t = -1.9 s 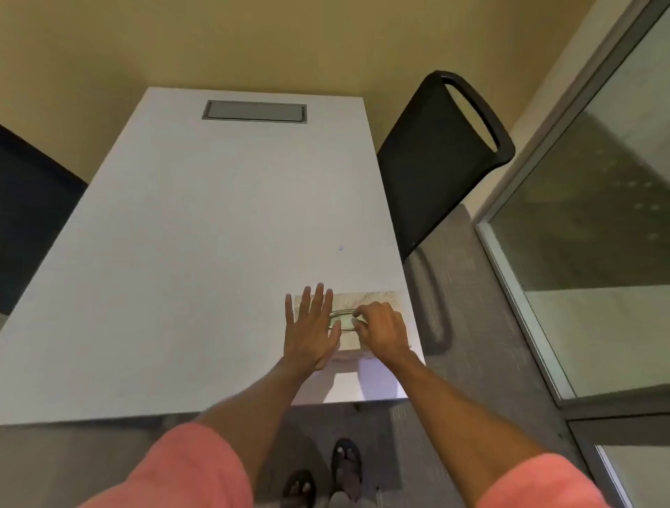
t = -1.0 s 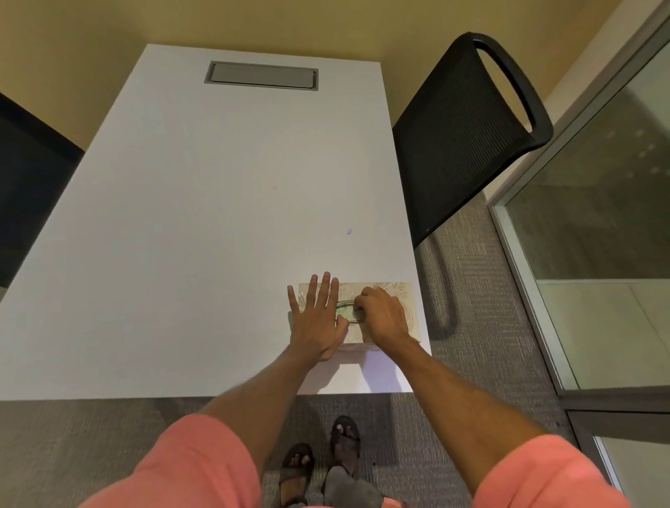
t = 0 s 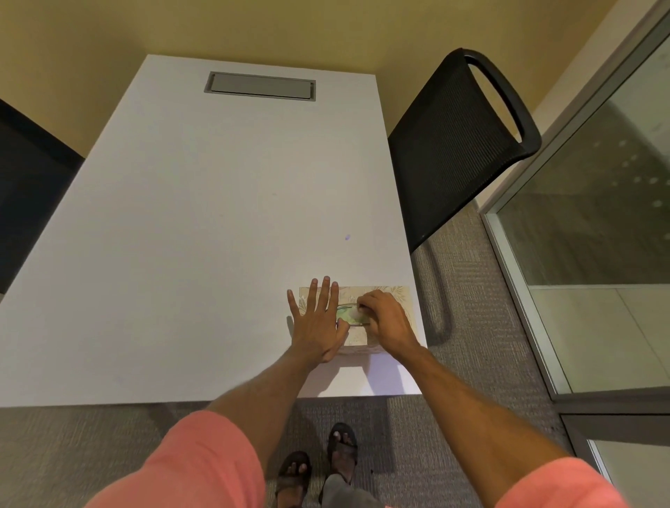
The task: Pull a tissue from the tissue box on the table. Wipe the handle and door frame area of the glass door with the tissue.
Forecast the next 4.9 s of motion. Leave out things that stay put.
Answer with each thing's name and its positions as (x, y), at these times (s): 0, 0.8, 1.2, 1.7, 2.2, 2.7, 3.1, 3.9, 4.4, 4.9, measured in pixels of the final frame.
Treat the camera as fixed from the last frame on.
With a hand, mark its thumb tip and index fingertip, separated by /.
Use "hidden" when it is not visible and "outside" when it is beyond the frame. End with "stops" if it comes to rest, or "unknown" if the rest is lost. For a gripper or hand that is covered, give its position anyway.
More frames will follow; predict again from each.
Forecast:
white tissue: (358, 312) (408, 271) (547, 316) outside outside outside outside outside outside outside
left hand: (340, 321)/(330, 292) (415, 281)/(409, 286) (554, 321)/(555, 308) outside outside outside outside outside outside outside
right hand: (366, 308)/(359, 307) (428, 283)/(425, 282) (572, 331)/(568, 326) outside outside outside outside outside outside outside

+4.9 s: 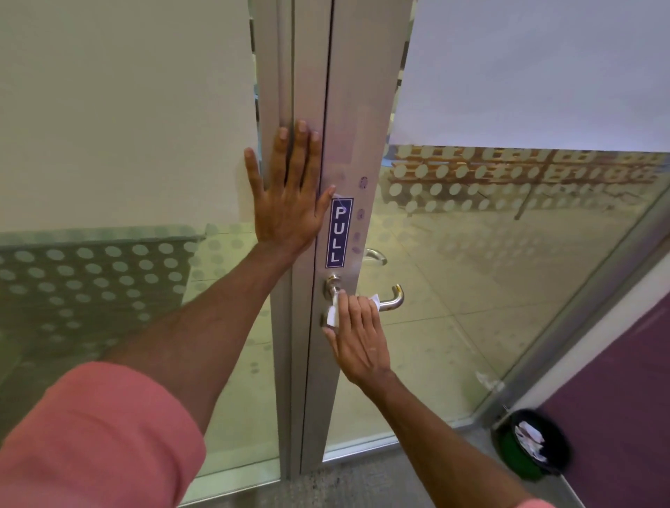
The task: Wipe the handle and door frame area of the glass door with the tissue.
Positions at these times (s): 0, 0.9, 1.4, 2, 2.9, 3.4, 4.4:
white tissue: (352, 309) (389, 297) (347, 304) (366, 306) (357, 304) (383, 301) (367, 301)
right hand: (328, 326)/(346, 295) (381, 299)/(382, 306) (314, 311)/(341, 305) (332, 321)/(353, 300) (332, 311)/(345, 303) (388, 304)/(371, 296) (377, 309)/(366, 296)

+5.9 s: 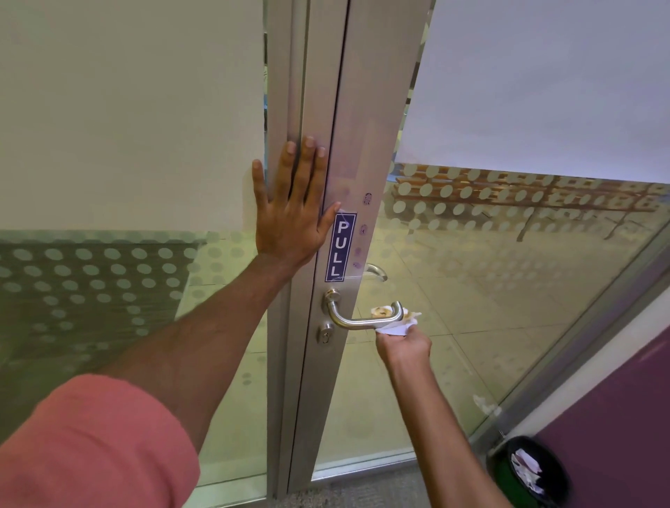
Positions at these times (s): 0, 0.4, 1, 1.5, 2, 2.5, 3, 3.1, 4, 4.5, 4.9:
white tissue: (396, 319) (418, 315) (348, 287) (335, 301) (332, 300) (329, 308) (331, 309) (330, 308) (331, 298) (348, 324) (336, 320)
right hand: (404, 319)/(402, 304) (418, 312)/(423, 306) (346, 294)/(347, 278) (327, 332)/(332, 297) (318, 340)/(327, 300) (325, 345)/(325, 309) (324, 345)/(326, 313) (329, 340)/(328, 311) (320, 337)/(320, 298) (346, 350)/(339, 319) (341, 347)/(329, 312)

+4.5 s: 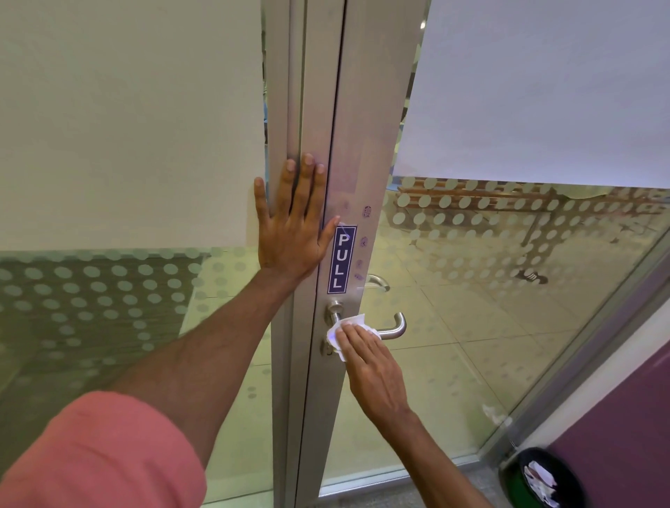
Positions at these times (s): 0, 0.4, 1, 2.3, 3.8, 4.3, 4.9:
white tissue: (351, 335) (339, 331) (391, 326) (335, 421) (344, 222) (353, 219) (359, 215)
left hand: (341, 215)/(316, 166) (340, 212)/(316, 166) (338, 214)/(310, 165) (339, 442)/(340, 418) (329, 206)/(303, 160) stops
right hand: (350, 362)/(342, 330) (344, 359)/(332, 324) (386, 339)/(377, 329) (351, 403)/(329, 410) (332, 248)/(335, 208) (343, 243)/(349, 203) (352, 241)/(357, 199)

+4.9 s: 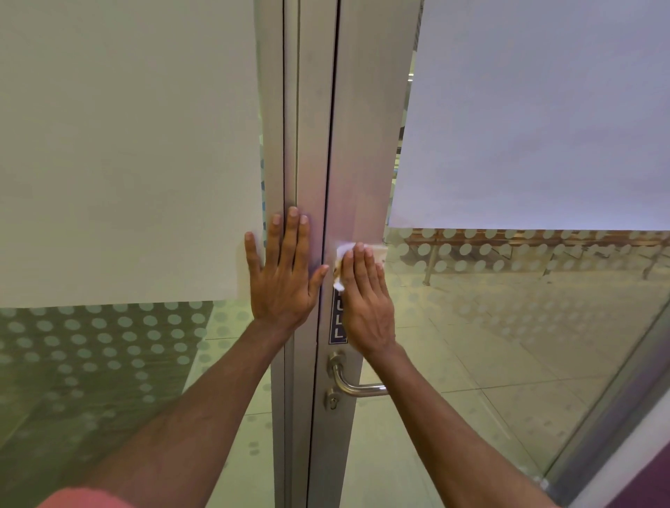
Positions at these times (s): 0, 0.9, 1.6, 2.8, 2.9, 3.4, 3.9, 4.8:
white tissue: (358, 264) (362, 305) (353, 323) (360, 334) (362, 308) (358, 336) (359, 342) (362, 323)
right hand: (352, 290)/(355, 250) (361, 330)/(359, 291) (375, 327)/(347, 305) (383, 338)/(351, 322) (388, 321)/(354, 301) (380, 336)/(349, 322) (382, 351)/(350, 335) (383, 340)/(354, 320)

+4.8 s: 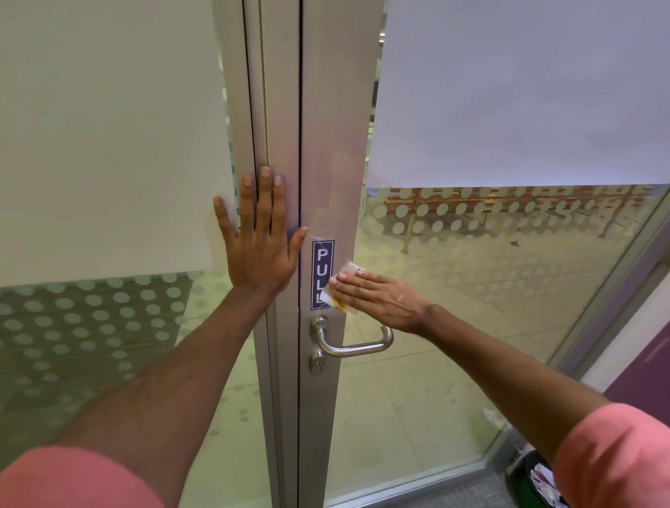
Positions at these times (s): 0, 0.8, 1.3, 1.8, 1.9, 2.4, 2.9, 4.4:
white tissue: (342, 288) (326, 282) (321, 259) (321, 228) (328, 225) (347, 223) (345, 177) (325, 314)
left hand: (304, 221)/(275, 178) (303, 222)/(274, 178) (303, 223)/(271, 178) (304, 224)/(270, 179) (303, 225)/(271, 178) (304, 225)/(274, 179) (303, 226)/(270, 179) (304, 281)/(265, 246)
right hand: (364, 303)/(335, 285) (351, 295)/(320, 279) (337, 277)/(312, 250) (317, 250)/(311, 214) (328, 246)/(324, 211) (333, 248)/(345, 212) (341, 209)/(351, 162) (338, 329)/(314, 306)

